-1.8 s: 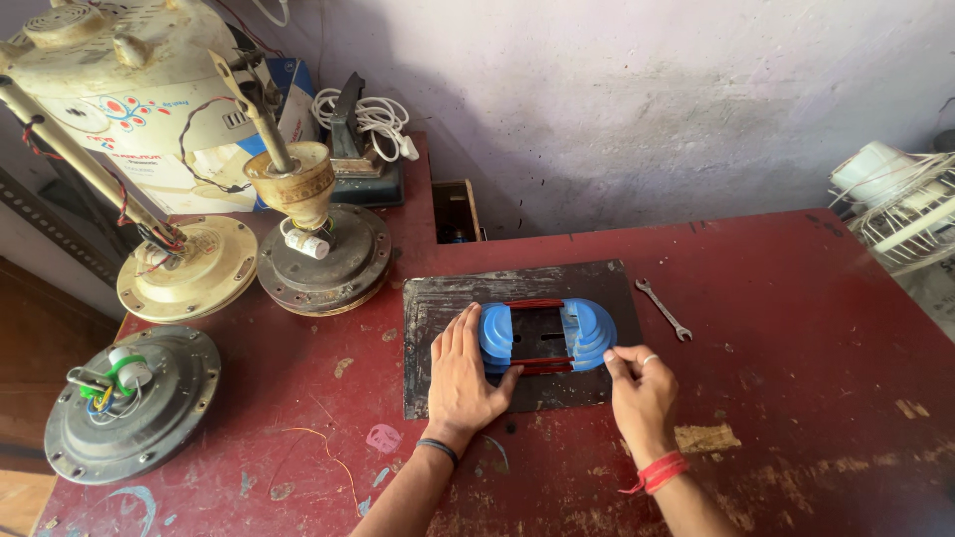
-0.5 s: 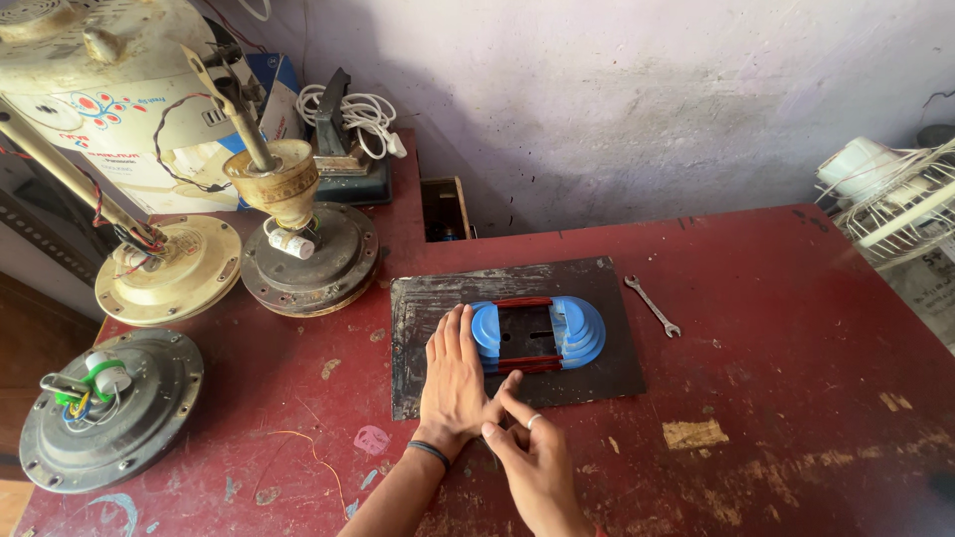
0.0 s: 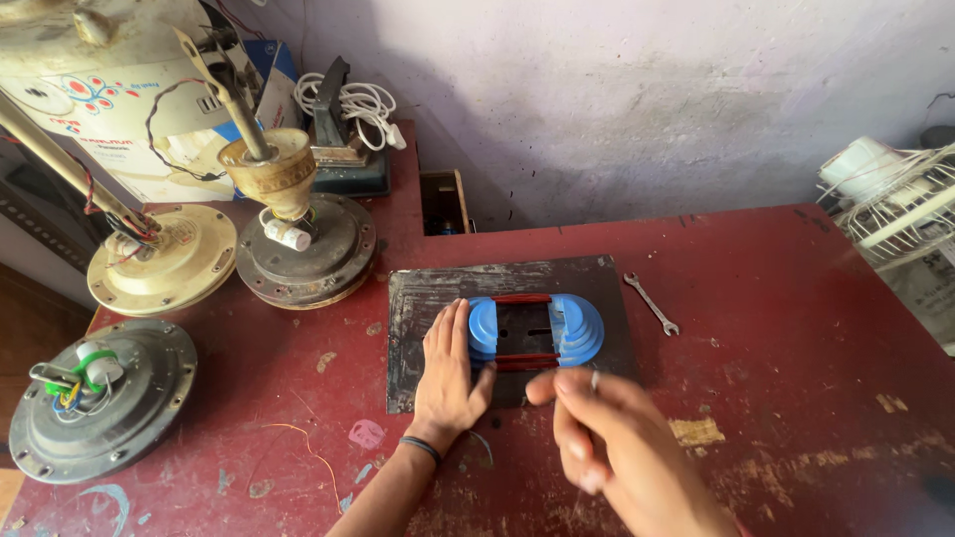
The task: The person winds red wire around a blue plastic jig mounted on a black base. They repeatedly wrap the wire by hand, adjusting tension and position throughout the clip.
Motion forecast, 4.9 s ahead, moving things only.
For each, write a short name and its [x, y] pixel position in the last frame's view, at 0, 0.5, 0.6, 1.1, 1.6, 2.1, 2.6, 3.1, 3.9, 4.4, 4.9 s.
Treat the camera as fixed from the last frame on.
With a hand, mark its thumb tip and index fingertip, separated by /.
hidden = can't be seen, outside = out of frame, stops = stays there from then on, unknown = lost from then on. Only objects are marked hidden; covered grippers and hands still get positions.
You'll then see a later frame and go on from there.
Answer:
red winding wire: [525, 359] [530, 331] [524, 326] [486, 290] [523, 303] [527, 303] [532, 302] [533, 305] [536, 366] stops
left hand: [491, 368]/[459, 304] [466, 365]/[461, 314] [462, 362]/[460, 314] [449, 351]/[454, 311] [448, 333]/[442, 320] [455, 352]/[456, 308] [512, 366]/[467, 302] [510, 365]/[466, 303] [512, 371]/[473, 311] [509, 367]/[469, 304] [520, 387]/[480, 302]
right hand: [576, 395]/[547, 414] [564, 324]/[562, 316] [549, 321]/[547, 311] [502, 277]/[506, 272] [506, 275]/[526, 272] [542, 296]/[561, 293] [566, 292]/[576, 297] [609, 325]/[611, 329] [609, 338]/[613, 342] [608, 348]/[610, 343] [526, 404]/[531, 385]

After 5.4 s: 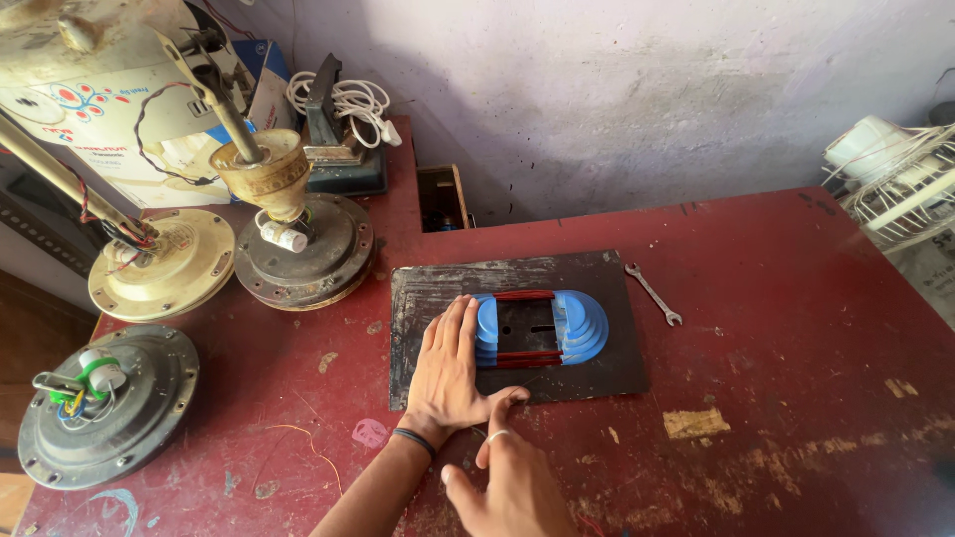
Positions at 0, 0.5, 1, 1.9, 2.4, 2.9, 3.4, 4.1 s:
blue winding jig on black base: [522, 328] [525, 329] [524, 329] [523, 353] [514, 357] [519, 365] [520, 350] [527, 327]
red winding wire: [527, 359] [527, 359] [528, 358] [504, 387] [525, 323] [507, 288] [523, 304] [508, 302]
left hand: [528, 396]/[467, 298] [508, 370]/[471, 301] [531, 408]/[470, 306] [487, 373]/[476, 302] [472, 366]/[468, 303] [474, 368]/[474, 306] [486, 354]/[468, 293] [488, 356]/[462, 310]
right hand: [456, 472]/[513, 393] [496, 446]/[495, 423] [480, 461]/[473, 448] [543, 400]/[523, 411] [540, 315]/[534, 317] [520, 268]/[523, 262] [523, 271]/[529, 269] [517, 284]/[524, 282]

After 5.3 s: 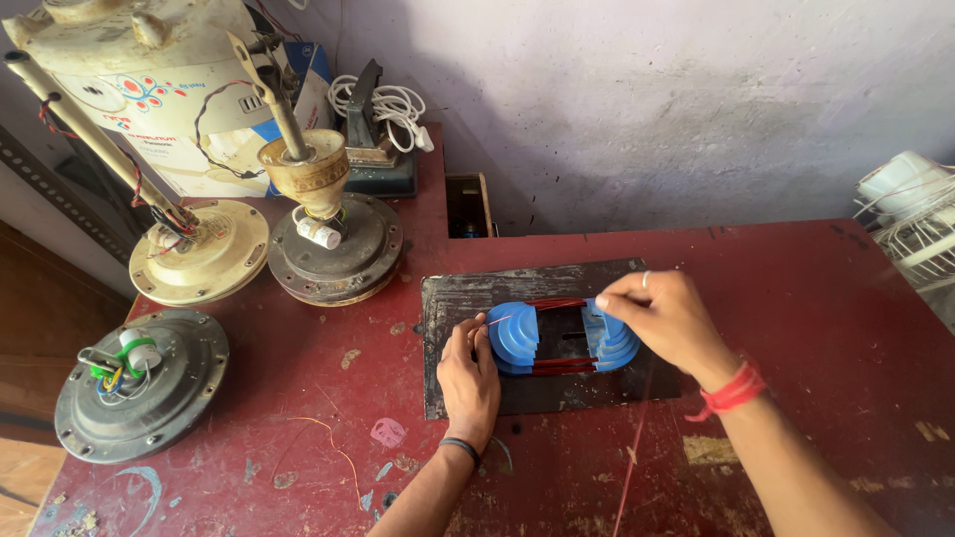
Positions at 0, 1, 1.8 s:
left hand: [481, 330]/[479, 323] [477, 327]/[474, 323] [530, 370]/[499, 305]
right hand: [602, 303]/[598, 306] [570, 277]/[598, 286] [629, 308]/[632, 311]

